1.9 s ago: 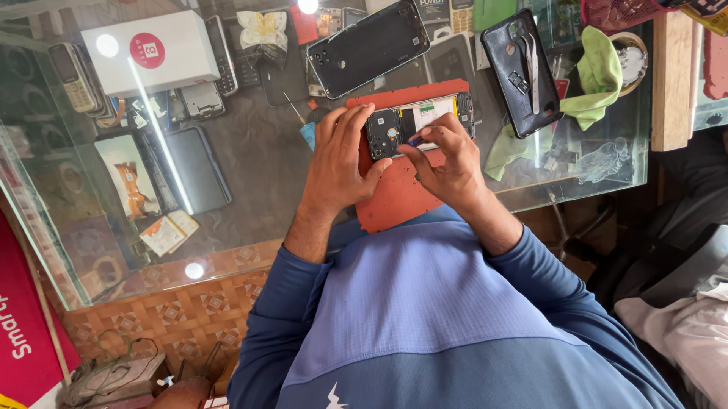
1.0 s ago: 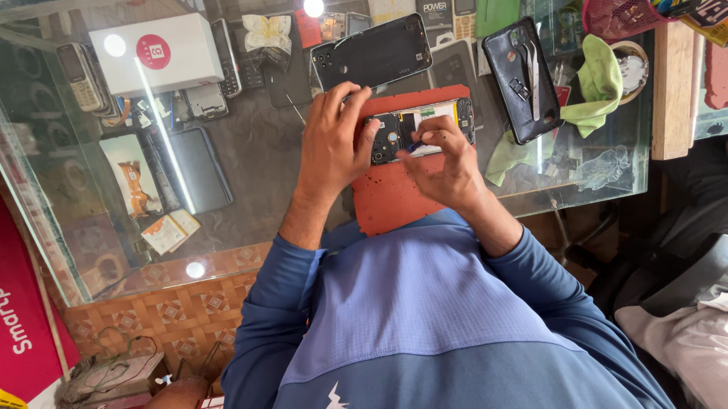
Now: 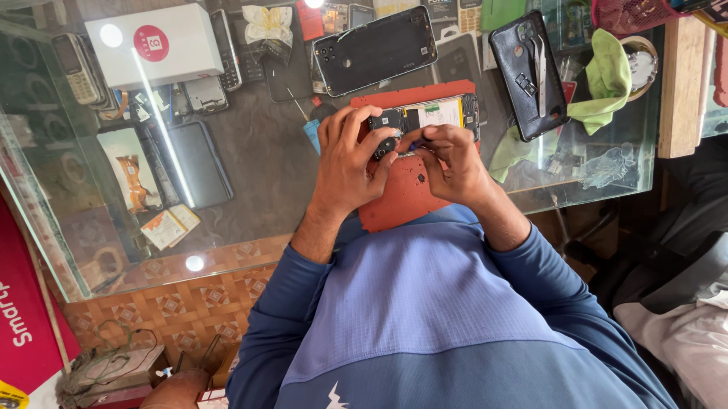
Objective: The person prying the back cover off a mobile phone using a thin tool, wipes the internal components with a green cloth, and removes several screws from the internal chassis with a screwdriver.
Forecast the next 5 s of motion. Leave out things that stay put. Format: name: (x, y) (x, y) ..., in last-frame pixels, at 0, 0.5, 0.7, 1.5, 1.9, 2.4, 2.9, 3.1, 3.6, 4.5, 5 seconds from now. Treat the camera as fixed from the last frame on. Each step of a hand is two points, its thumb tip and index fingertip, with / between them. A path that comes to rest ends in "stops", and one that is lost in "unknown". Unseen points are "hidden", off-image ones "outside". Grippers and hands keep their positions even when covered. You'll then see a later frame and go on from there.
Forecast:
dark blue precision screwdriver: (416, 144) (430, 119) (404, 134) (411, 115) (411, 117) (382, 170) (415, 151) (429, 88) (402, 104) (400, 98) (399, 97)
left hand: (394, 154)/(392, 132) (399, 160)/(378, 107) (398, 159)/(376, 106) (396, 158)/(371, 101) (397, 157)/(372, 101) (389, 153)/(372, 100) (392, 156)/(369, 101) (395, 158)/(369, 101) (394, 158)/(367, 98) (393, 156)/(359, 94) (392, 156)/(358, 92)
right hand: (420, 151)/(429, 130) (420, 132)/(450, 103) (406, 141)/(423, 125) (405, 123)/(424, 97) (407, 132)/(423, 106) (406, 160)/(387, 142) (409, 144)/(405, 127) (419, 107)/(464, 67) (399, 109)/(408, 93) (401, 106)/(413, 82) (404, 107)/(404, 78)

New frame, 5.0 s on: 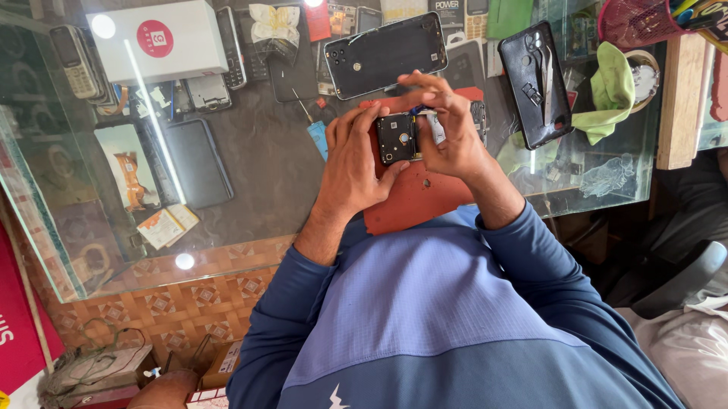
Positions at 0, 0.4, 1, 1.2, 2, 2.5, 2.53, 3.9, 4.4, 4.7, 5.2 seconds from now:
dark blue precision screwdriver: (419, 109) (430, 97) (435, 91) (413, 105) (393, 115) (385, 123) (386, 121) (389, 125) (390, 119) stops
left hand: (406, 166)/(377, 103) (405, 165)/(376, 103) (405, 165)/(375, 104) (401, 162)/(366, 103) (400, 161)/(347, 97) stops
right hand: (420, 118)/(428, 93) (410, 109)/(440, 74) (425, 105)/(457, 68) (404, 121)/(439, 83) (380, 126)/(403, 96) (379, 131)/(387, 112) (377, 124)/(389, 99) (389, 132)/(389, 113) (386, 124)/(394, 97) stops

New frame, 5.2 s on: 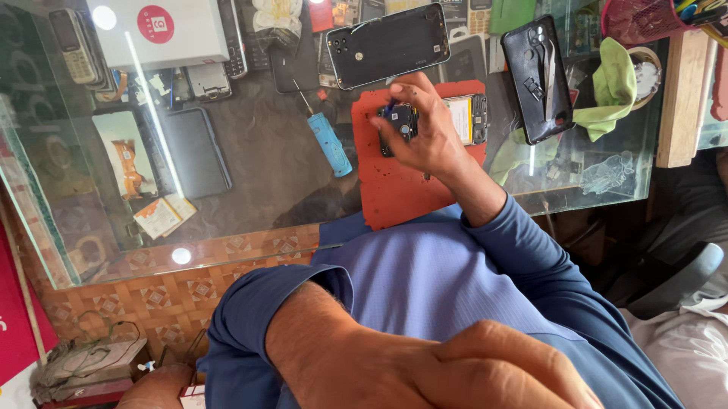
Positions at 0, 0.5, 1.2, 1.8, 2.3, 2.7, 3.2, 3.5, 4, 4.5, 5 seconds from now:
dark blue precision screwdriver: (389, 107) (415, 83) (405, 91) (397, 98) (388, 100) (387, 98) (393, 95) (414, 90) (394, 132) stops
left hand: outside (348, 179)/(353, 132) (393, 160)/(367, 105) (397, 158)/(369, 103) (399, 159)/(354, 98) (397, 160)/(353, 97) (398, 161)/(352, 97) (398, 164)/(370, 103) (394, 163)/(374, 105) (388, 161)/(377, 106) (391, 161)/(366, 103)
right hand: (384, 118)/(397, 86) (409, 97)/(438, 57) (382, 112)/(382, 94) (380, 107)/(393, 77) (390, 111)/(394, 77) (386, 106)/(392, 73) (383, 106)/(399, 73) (405, 105)/(432, 71) (391, 141)/(402, 121) (381, 149)/(396, 127) (388, 141)/(391, 122)

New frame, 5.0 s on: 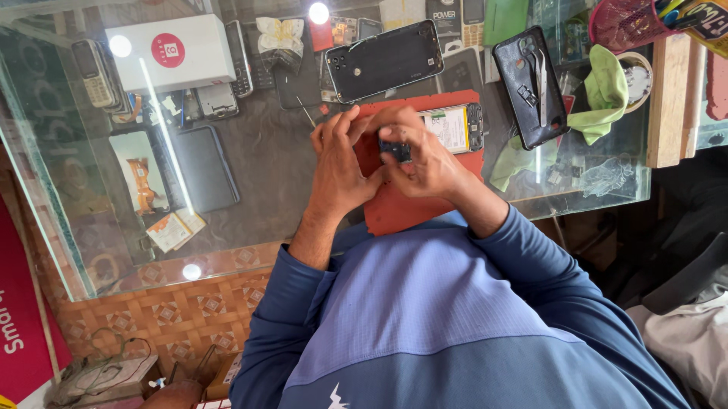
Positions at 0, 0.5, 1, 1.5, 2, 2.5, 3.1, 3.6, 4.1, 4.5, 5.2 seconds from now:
dark blue precision screwdriver: (389, 144) (391, 149) (390, 141) (395, 143) (415, 128) (401, 148) hidden hidden (390, 155) (431, 132) (492, 96)
small black motherboard cover plate: (395, 143) (393, 146) (393, 143) (394, 141) (393, 140) (393, 138) (394, 136) (394, 133) (394, 134) (391, 128) (397, 137)
left hand: (392, 168)/(365, 113) (397, 167)/(362, 111) (395, 170)/(372, 116) (397, 170)/(373, 116) (393, 164)/(379, 128) (380, 171)/(373, 115) (375, 170)/(365, 115) (376, 165)/(365, 112) (381, 164)/(371, 114) (379, 165)/(369, 113) (403, 171)/(393, 107)
right hand: (387, 149)/(388, 130) (390, 150)/(383, 134) (384, 144)/(390, 120) (398, 149)/(401, 129) (408, 142)/(436, 107) (398, 158)/(417, 129) (387, 182)/(379, 176) (382, 167)/(382, 150) (386, 160)/(387, 144) (391, 167)/(392, 151) (479, 111)/(508, 70)

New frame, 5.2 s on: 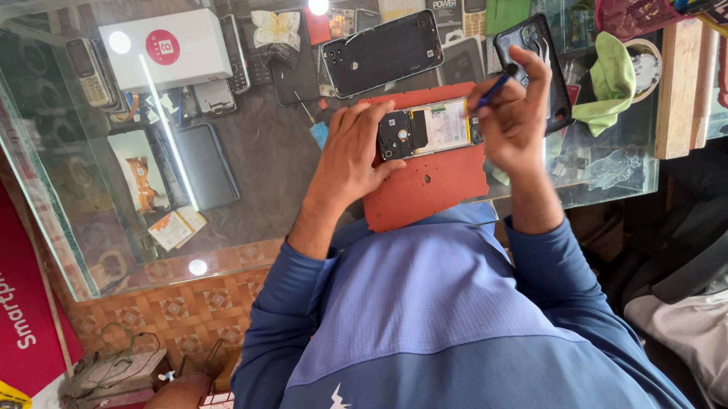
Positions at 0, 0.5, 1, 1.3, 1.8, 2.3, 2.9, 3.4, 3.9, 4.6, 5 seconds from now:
opened smartphone with exposed battery: (430, 127) (428, 104) (428, 69) (428, 81) (433, 80) (456, 102) (436, 142) stops
dark blue precision screwdriver: (494, 90) (468, 100) (473, 59) (467, 70) (475, 67) (477, 114) (480, 163) (466, 159) (464, 158) (456, 123) (443, 103)
black phone back cover with silver rim: (382, 55) (382, 55) (375, 43) (376, 41) (378, 43) (375, 54) (381, 43) (380, 42) (377, 54) stops
small black motherboard cover plate: (396, 134) (391, 102) hidden hidden hidden hidden (403, 146) stops
left hand: (403, 167)/(391, 103) (399, 120)/(372, 62) (375, 59)/(361, 32) (414, 92)/(378, 25) (415, 107)/(386, 28) (358, 98)/(364, 70) (392, 78)/(389, 81) (397, 72)/(394, 79) (379, 82)/(384, 75) (406, 183)/(394, 122) (404, 183)/(380, 124)
right hand: (480, 106)/(510, 63) (462, 118)/(467, 87) (456, 87)/(461, 83) (453, 92)/(454, 92) (459, 87)/(465, 88) (482, 120)/(502, 110) (495, 164)/(474, 145) (491, 171)/(471, 148) (478, 167)/(468, 148) (454, 121)/(468, 104) (441, 101)/(456, 88)

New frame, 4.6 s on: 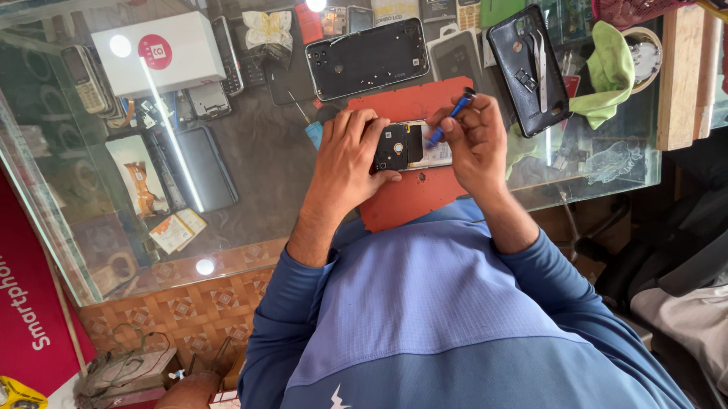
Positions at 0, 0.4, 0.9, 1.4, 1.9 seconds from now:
dark blue precision screwdriver: (448, 120) (434, 101) (446, 102) (443, 97) (448, 96)
left hand: (400, 183)/(385, 122) (397, 183)/(371, 124) (396, 179)/(370, 126) (397, 179)/(389, 122) (396, 173)/(385, 161)
right hand: (447, 119)/(460, 102) (432, 99)/(448, 86) (429, 107)/(457, 84) (431, 97)/(454, 81) (437, 94)/(461, 82)

